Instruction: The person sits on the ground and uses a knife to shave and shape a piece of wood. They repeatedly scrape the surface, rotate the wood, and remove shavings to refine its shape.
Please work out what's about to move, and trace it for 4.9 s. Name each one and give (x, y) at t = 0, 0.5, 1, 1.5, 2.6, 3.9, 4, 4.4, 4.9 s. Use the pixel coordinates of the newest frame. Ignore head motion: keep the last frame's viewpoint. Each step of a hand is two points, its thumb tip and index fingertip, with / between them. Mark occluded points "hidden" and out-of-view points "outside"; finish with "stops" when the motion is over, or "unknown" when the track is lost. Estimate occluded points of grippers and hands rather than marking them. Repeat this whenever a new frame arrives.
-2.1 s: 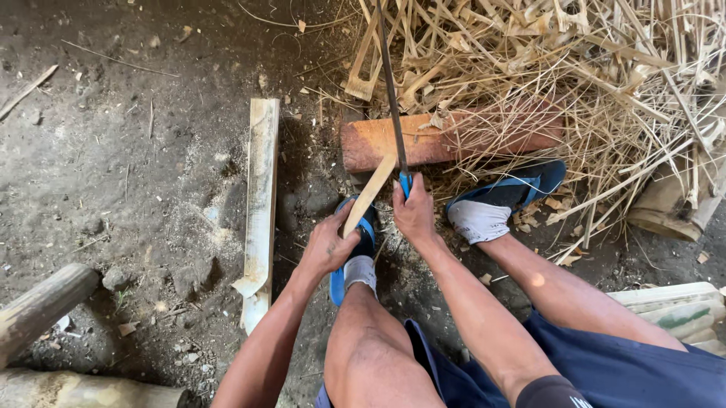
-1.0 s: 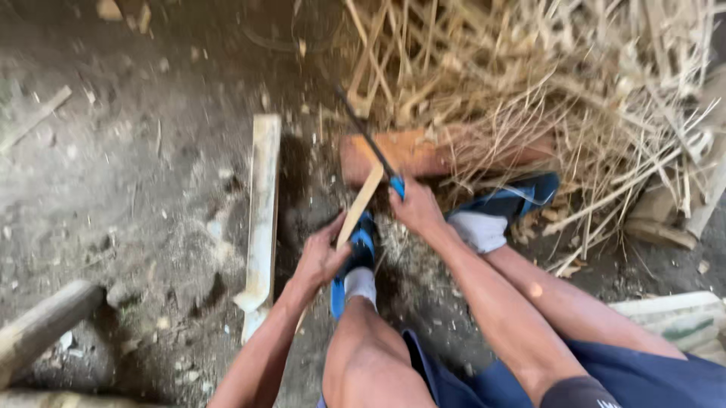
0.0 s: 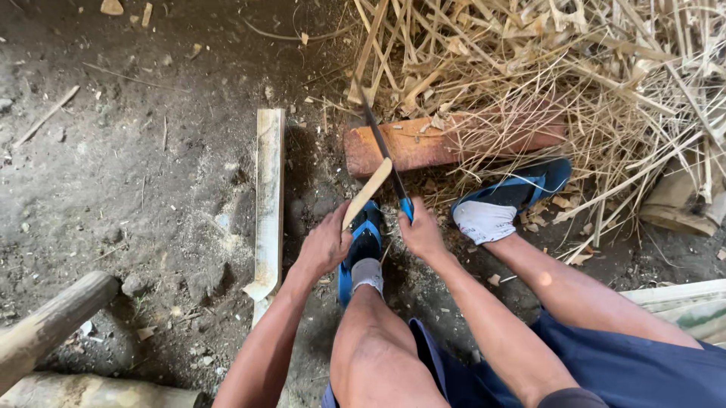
machete with blue handle: (383, 147) (380, 170) (379, 167) (379, 167) (446, 230) (460, 201) stops
flat bamboo slat with rounded tip: (353, 211) (350, 219) (350, 219) (349, 223) (439, 156) (697, 391) (697, 391) (697, 391) hidden
left hand: (345, 233)/(345, 200) (349, 234)/(349, 210) (351, 230)/(351, 208) (352, 229)/(352, 208) (453, 210)/(447, 171) outside outside (724, 337)/outside (362, 206)/(361, 181)
right hand: (401, 212)/(409, 209) (384, 197)/(393, 193) (384, 195)/(394, 189) (385, 201)/(396, 190) (445, 263)/(450, 244) (631, 370)/(670, 392) (705, 393)/outside outside (386, 211)/(388, 194)

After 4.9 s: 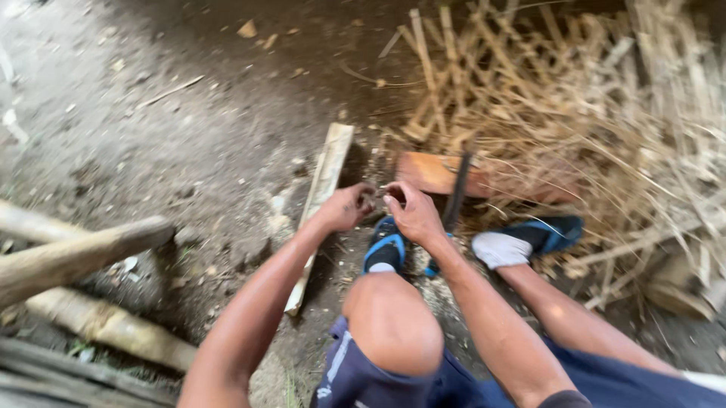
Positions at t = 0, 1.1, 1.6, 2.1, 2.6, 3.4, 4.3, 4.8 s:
machete with blue handle: (454, 206) (433, 195) (449, 204) (466, 123) (472, 133) (451, 135) (465, 127) (417, 128)
split bamboo section with node: (322, 193) (361, 153) (413, 150) (440, 168) (452, 174) (452, 180) (449, 164) (437, 155)
left hand: (372, 206)/(372, 190) (381, 182)/(351, 158) (427, 180)/(402, 123) (448, 197)/(442, 134) (458, 203)/(453, 134) (454, 202)/(446, 149) (442, 17)/outside (410, 42)/(372, 73)
right hand: (387, 199)/(389, 190) (415, 219)/(425, 207) (442, 223)/(452, 220) (472, 221)/(481, 191) (475, 231)/(487, 203) (480, 226)/(499, 223) (496, 200)/(511, 191) (475, 193)/(483, 174)

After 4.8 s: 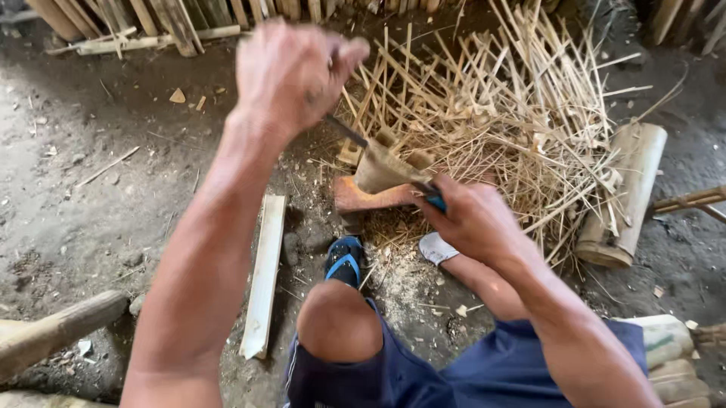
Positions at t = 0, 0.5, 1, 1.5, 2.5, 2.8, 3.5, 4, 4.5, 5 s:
machete with blue handle: (361, 141) (358, 170) (364, 166) (374, 192) (376, 188) (375, 169) (392, 183) (381, 185) (381, 189) (391, 100)
split bamboo section with node: (386, 168) (383, 172) (400, 158) (330, 146) (358, 140) (315, 118) (374, 146) (371, 152) (372, 147) (378, 150)
left hand: (353, 52)/(318, 82) (325, 85)/(316, 105) (328, 88)/(321, 109) (298, 113)/(312, 103) (330, 78)/(296, 44) (282, 93)/(246, 51) (349, 67)/(314, 27) (345, 76)/(319, 37) stops
right hand: (424, 207)/(433, 187) (420, 216)/(423, 203) (416, 213)/(419, 202) (377, 221)/(391, 219) (378, 221)/(389, 218) (367, 221)/(373, 219) (386, 192)/(394, 188) (379, 200)/(384, 201) (382, 210)/(392, 206) (407, 169)/(411, 161)

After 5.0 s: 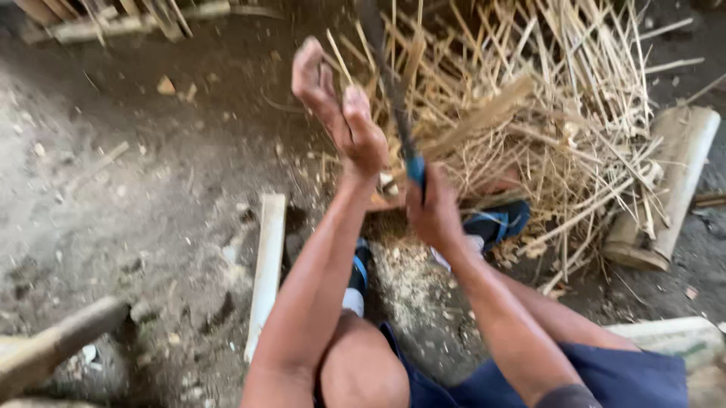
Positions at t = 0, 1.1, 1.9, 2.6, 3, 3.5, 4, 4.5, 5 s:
machete with blue handle: (397, 108) (380, 192) (390, 117) (406, 213) (369, 180) (365, 167) (352, 166) (387, 209) (353, 162)
split bamboo section with node: (383, 176) (370, 173) (374, 170) (330, 168) (354, 197) (351, 193) (334, 186) (327, 187) (327, 169)
left hand: (349, 90)/(316, 48) (331, 108)/(312, 75) (334, 105)/(305, 59) (289, 137)/(284, 118) (355, 180)/(345, 165) (338, 178)/(335, 161) (299, 163)/(299, 155) (285, 157)/(282, 142) (363, 175)/(317, 140)
right hand: (416, 184)/(420, 174) (390, 211)/(396, 214) (405, 203)/(413, 185) (418, 261)/(427, 251) (405, 274)/(413, 248) (398, 256)/(406, 247) (379, 248)/(386, 237) (386, 243)/(392, 236) (382, 253)/(389, 244)

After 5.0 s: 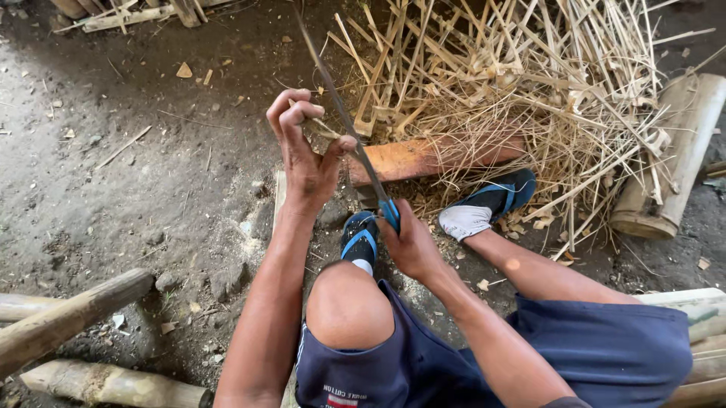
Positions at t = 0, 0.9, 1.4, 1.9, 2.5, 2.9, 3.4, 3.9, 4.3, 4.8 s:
machete with blue handle: (354, 136) (363, 131) (383, 164) (391, 190) (407, 204) (404, 206) (370, 142) (364, 141) (386, 170) (353, 147)
split bamboo section with node: (324, 134) (328, 124) (336, 128) (314, 126) (373, 78) (342, 105) (343, 148) (335, 146) (344, 141) (330, 139)
left hand: (357, 139)/(315, 107) (362, 119)/(322, 107) (350, 117)/(306, 107) (336, 130)/(289, 112) (354, 121)/(341, 102) (352, 137)/(348, 121) (312, 122)/(338, 108) (297, 121)/(326, 113) (313, 114)/(335, 106) (291, 116)/(305, 98)
right hand: (382, 223)/(389, 215) (371, 210)/(378, 205) (385, 208)/(392, 208) (399, 231)/(404, 235) (409, 247)/(414, 250) (408, 249)/(414, 248) (394, 220)/(401, 204) (391, 216)/(400, 208) (401, 222)/(412, 215) (372, 206)/(381, 200)

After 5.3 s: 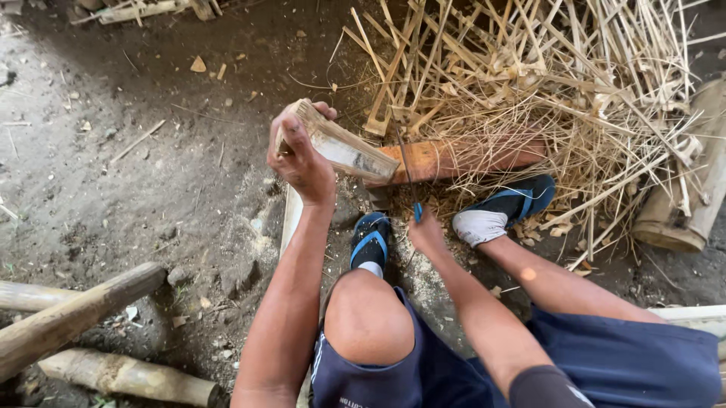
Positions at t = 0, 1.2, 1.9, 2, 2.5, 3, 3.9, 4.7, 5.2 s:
machete with blue handle: (408, 176) (403, 176) (402, 179) (410, 182) (415, 197) (401, 188) (375, 154) (353, 153) (379, 159)
split bamboo section with node: (340, 145) (342, 121) (343, 128) (340, 110) (363, 113) (336, 266) (341, 270) (347, 276) (342, 272)
left hand: (287, 115)/(305, 100) (376, 118)/(316, 99) (369, 120)/(315, 111) (350, 116)/(331, 102) (371, 162)/(332, 108) (352, 200)/(363, 197) (360, 200)/(367, 208) (369, 210)/(371, 216) (364, 208)/(367, 215)
right hand: (412, 212)/(418, 211) (412, 228)/(418, 224) (403, 224)/(410, 221) (406, 229)/(411, 228) (418, 249)/(424, 246) (410, 231)/(416, 221) (388, 202)/(396, 194) (382, 216)/(391, 205) (394, 210)/(403, 202)

